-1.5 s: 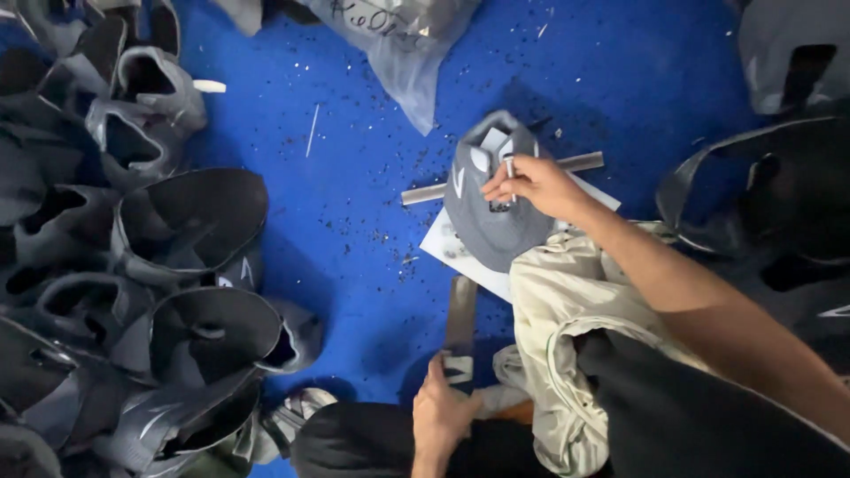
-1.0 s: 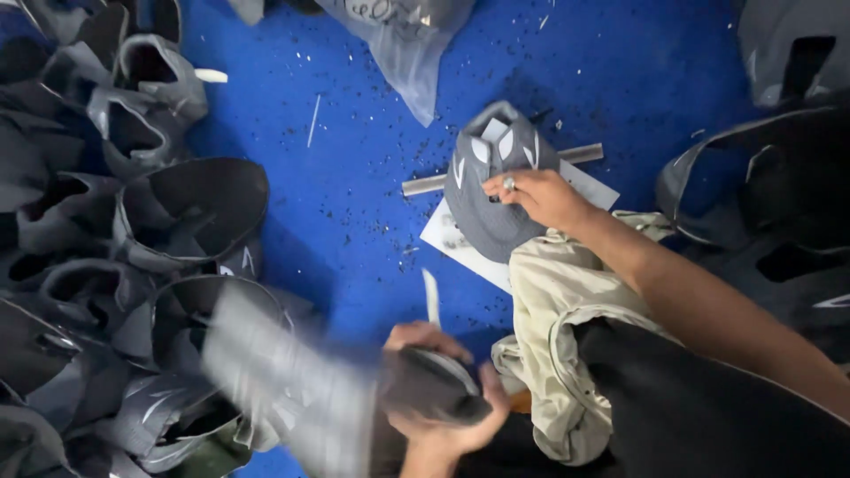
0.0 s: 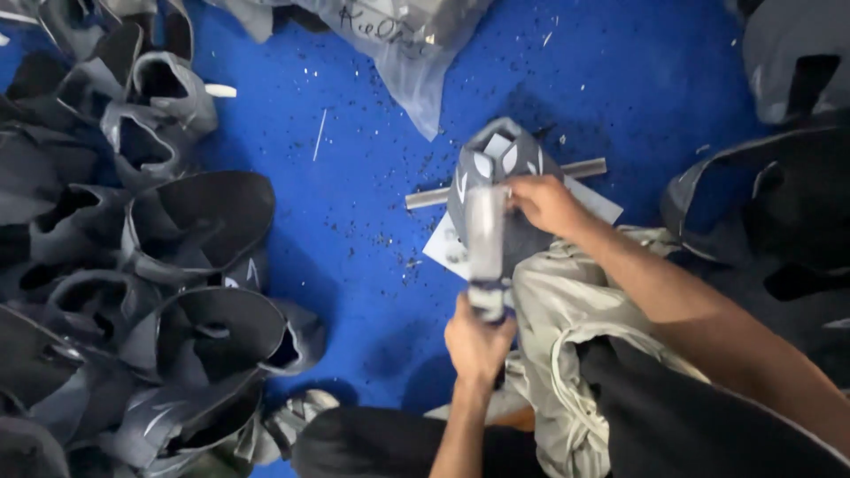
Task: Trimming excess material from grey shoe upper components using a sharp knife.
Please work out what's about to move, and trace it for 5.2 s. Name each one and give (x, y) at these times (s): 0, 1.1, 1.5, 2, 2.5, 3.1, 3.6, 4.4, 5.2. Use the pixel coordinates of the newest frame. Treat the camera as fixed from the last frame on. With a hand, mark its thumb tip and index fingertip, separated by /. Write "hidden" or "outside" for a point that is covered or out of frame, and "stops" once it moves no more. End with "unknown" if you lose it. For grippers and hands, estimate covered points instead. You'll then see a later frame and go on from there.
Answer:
flat metal bar with cloth-wrapped handle: (486, 263) (493, 235) (302, 379) (437, 282) (416, 422) (453, 301) (441, 303) (406, 246) (439, 369)
small metal hole punch: (510, 195) (512, 152) (512, 136) (516, 129) (480, 199) (479, 202) (484, 182) (490, 123) (603, 166)
left hand: (505, 310)/(482, 304) (506, 293)/(476, 282) (487, 317)/(434, 312) (476, 322)/(452, 316) (476, 331)/(447, 331) (479, 307)/(453, 304) (481, 300)/(457, 294) (463, 297)/(433, 286) (450, 353)/(425, 340)
right hand: (517, 196)/(499, 190) (506, 171)/(491, 165) (504, 136)/(502, 139) (510, 127)/(507, 132) (481, 198)/(473, 200) (479, 196)/(470, 198) (479, 186)/(473, 183) (482, 130)/(482, 137) (593, 178)/(582, 169)

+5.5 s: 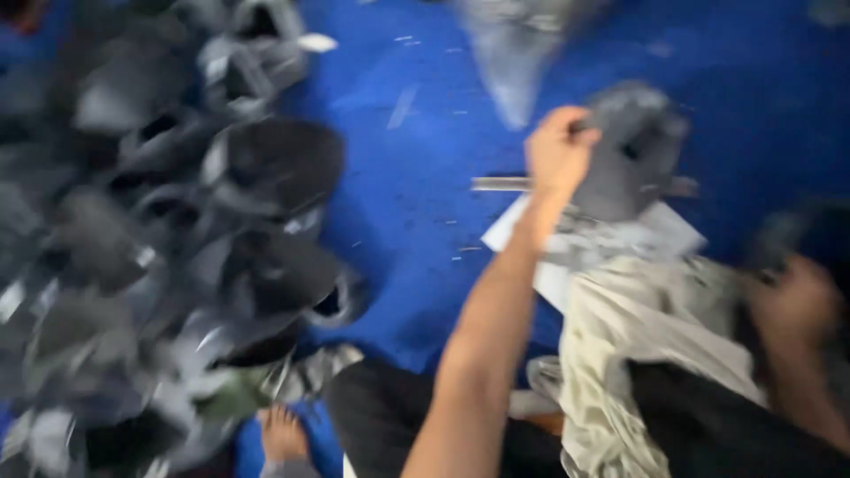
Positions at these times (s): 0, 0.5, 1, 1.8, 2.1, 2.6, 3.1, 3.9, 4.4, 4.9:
flat metal bar with cloth-wrapped handle: (579, 321) (579, 321) (579, 321) (579, 321) (579, 321) (562, 321) (693, 228) (694, 205) (663, 220) (689, 227)
small metal hole punch: (734, 166) (712, 109) (688, 48) hidden hidden (648, 187) (636, 194) (640, 179) (666, 168) (630, 184)
grey shoe upper: hidden (576, 232) (679, 79) (635, 187) stops
left hand: (596, 131)/(584, 115) (570, 222)/(549, 200) (629, 86)/(665, 50) (589, 271)/(613, 243) (597, 294)/(609, 263) (539, 383)/(502, 338) (587, 354)/(541, 279) (591, 320)/(556, 300) (581, 310)/(561, 287) (601, 282)/(579, 254)
right hand: (745, 283)/(776, 279) (627, 307)/(610, 285) (684, 94)/(695, 52) (661, 278)/(637, 234) (662, 268)/(645, 241) (639, 186)/(637, 186) (633, 205)/(626, 200) (638, 175)/(628, 184) (656, 173)/(652, 175) (635, 190)/(618, 183)

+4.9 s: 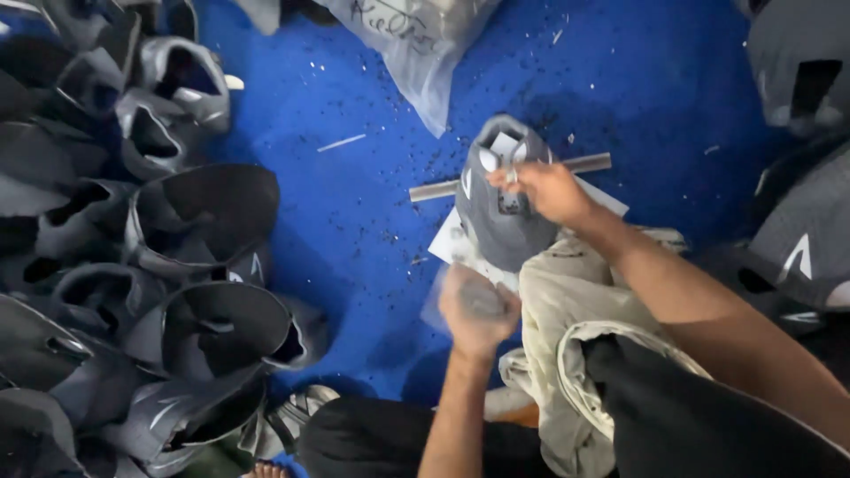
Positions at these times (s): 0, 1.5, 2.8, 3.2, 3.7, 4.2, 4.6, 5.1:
flat metal bar with cloth-wrapped handle: (467, 300) (477, 212) (309, 400) (423, 242) (458, 247) (466, 237) (310, 356) (447, 336)
small metal hole punch: (511, 178) (509, 148) (491, 162) (496, 142) (496, 143) (493, 132) (491, 124) (568, 91)
left hand: (506, 287)/(477, 270) (510, 245)/(480, 235) (467, 342)/(412, 341) (489, 304)/(460, 296) (491, 296)/(464, 287) (495, 286)/(466, 277) (464, 316)/(405, 308) (465, 369)/(435, 360)
right hand: (517, 182)/(500, 181) (518, 151)/(498, 137) (487, 168)/(481, 169) (489, 143)/(483, 150) (491, 145)/(488, 152) (493, 168)/(476, 161) (485, 126)/(483, 129) (562, 86)/(553, 88)

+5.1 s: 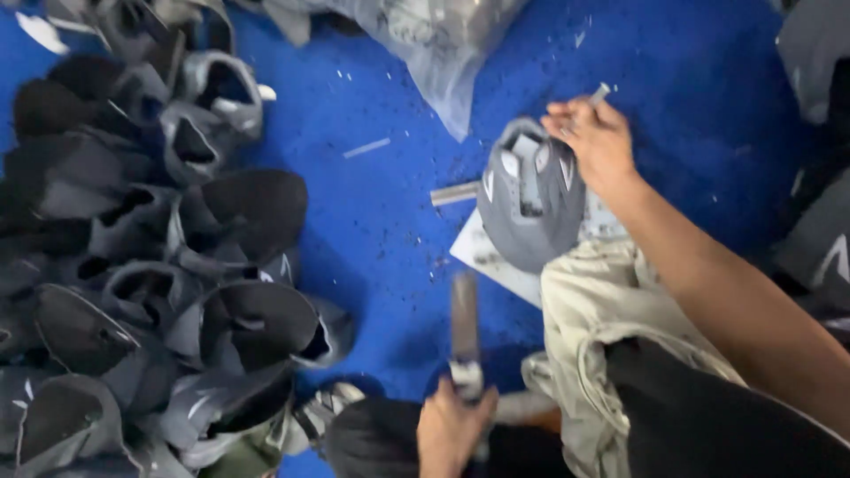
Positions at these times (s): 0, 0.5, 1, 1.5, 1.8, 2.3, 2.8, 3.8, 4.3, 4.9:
flat metal bar with cloth-wrapped handle: (465, 348) (508, 342) (508, 342) (508, 342) (508, 342) (508, 342) (496, 316) (487, 306) (502, 273) (533, 256)
small metal hole punch: (587, 106) (618, 118) hidden hidden hidden hidden hidden (536, 199) (558, 160) (547, 175)
grey shoe upper: (530, 194) (521, 144) hidden hidden hidden hidden hidden hidden hidden hidden
grey shoe upper: hidden hidden outside (529, 223) (523, 112) (533, 197) stops
left hand: (485, 381)/(456, 371) (482, 147)/(464, 138) (452, 302)/(455, 278) (485, 224)/(477, 209) (480, 154)/(500, 121) (530, 294)/(538, 259) (503, 324)/(489, 297) (522, 388)/(468, 336) (520, 332)/(496, 324) (541, 318)/(510, 298)
right hand: (581, 102)/(572, 104) (607, 130)/(596, 117) outside (556, 210)/(559, 135) (566, 114)/(531, 78) (595, 255)/(563, 214) (583, 236)/(570, 206) (540, 208)/(531, 209) (553, 156)/(545, 167) (551, 201)/(537, 196)

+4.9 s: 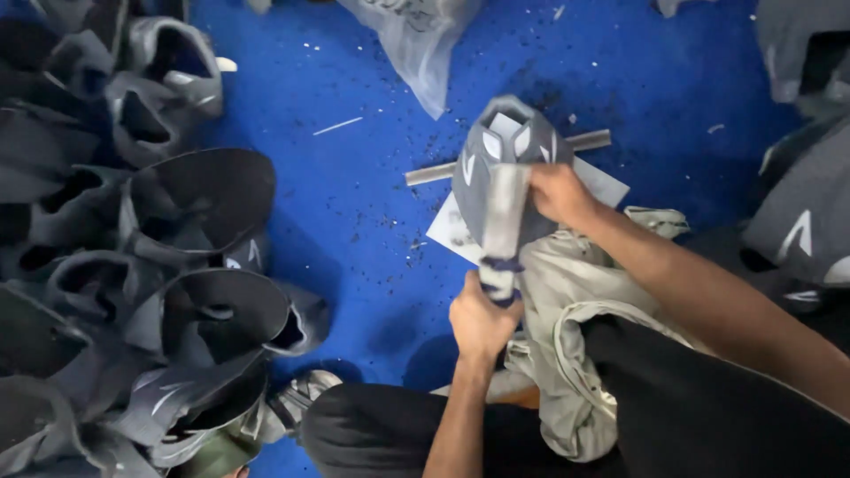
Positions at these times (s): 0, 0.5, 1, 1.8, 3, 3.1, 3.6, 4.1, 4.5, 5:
flat metal bar with cloth-wrapped handle: (502, 239) (485, 254) (422, 393) (488, 204) (372, 416) (429, 334) (414, 399) (359, 412) (421, 231) (459, 254)
small metal hole punch: (520, 154) (511, 167) (519, 136) (518, 126) (488, 155) (483, 174) (491, 154) (492, 138) (496, 103) (501, 123)
left hand: (516, 300)/(485, 281) (500, 285)/(472, 278) (501, 289)/(469, 283) (508, 271)/(478, 252) (467, 336)/(417, 331) (483, 299)/(458, 291) (486, 300)/(452, 299) (479, 307)/(432, 301) (477, 284)/(448, 274) (486, 304)/(459, 287)
right hand: (524, 181)/(510, 176) (511, 171)/(496, 167) (511, 141)/(507, 145) (524, 133)/(503, 123) (480, 160)/(477, 166) (483, 179)/(472, 178) (486, 162)/(477, 160) (483, 140)/(483, 144) (489, 98)/(484, 106) (495, 119)/(491, 127)

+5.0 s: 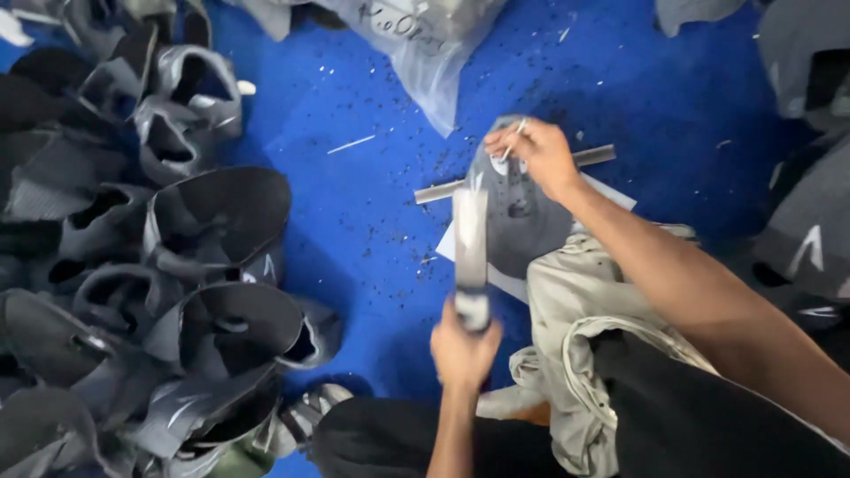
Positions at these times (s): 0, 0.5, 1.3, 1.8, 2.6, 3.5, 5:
flat metal bar with cloth-wrapped handle: (470, 266) (473, 363) (473, 363) (473, 363) (473, 363) (441, 413) (502, 240)
small metal hole punch: (513, 139) (575, 136) hidden hidden (547, 186) (523, 210) hidden
grey shoe upper: (521, 199) (517, 177) hidden hidden hidden hidden hidden
grey shoe upper: hidden hidden (495, 257) (506, 92) (514, 197) stops
left hand: (496, 315)/(469, 298) (501, 182)/(458, 177) (470, 255)/(468, 247) (456, 137)/(479, 89) (511, 306)/(517, 269) (506, 340)/(472, 322) (521, 295)/(491, 281)
right hand: (507, 136)/(503, 142) (567, 141)/(559, 132) (547, 210)/(535, 219) (553, 77)/(526, 40) (553, 199)/(542, 192) (520, 213)/(503, 205) (532, 186)/(515, 180)

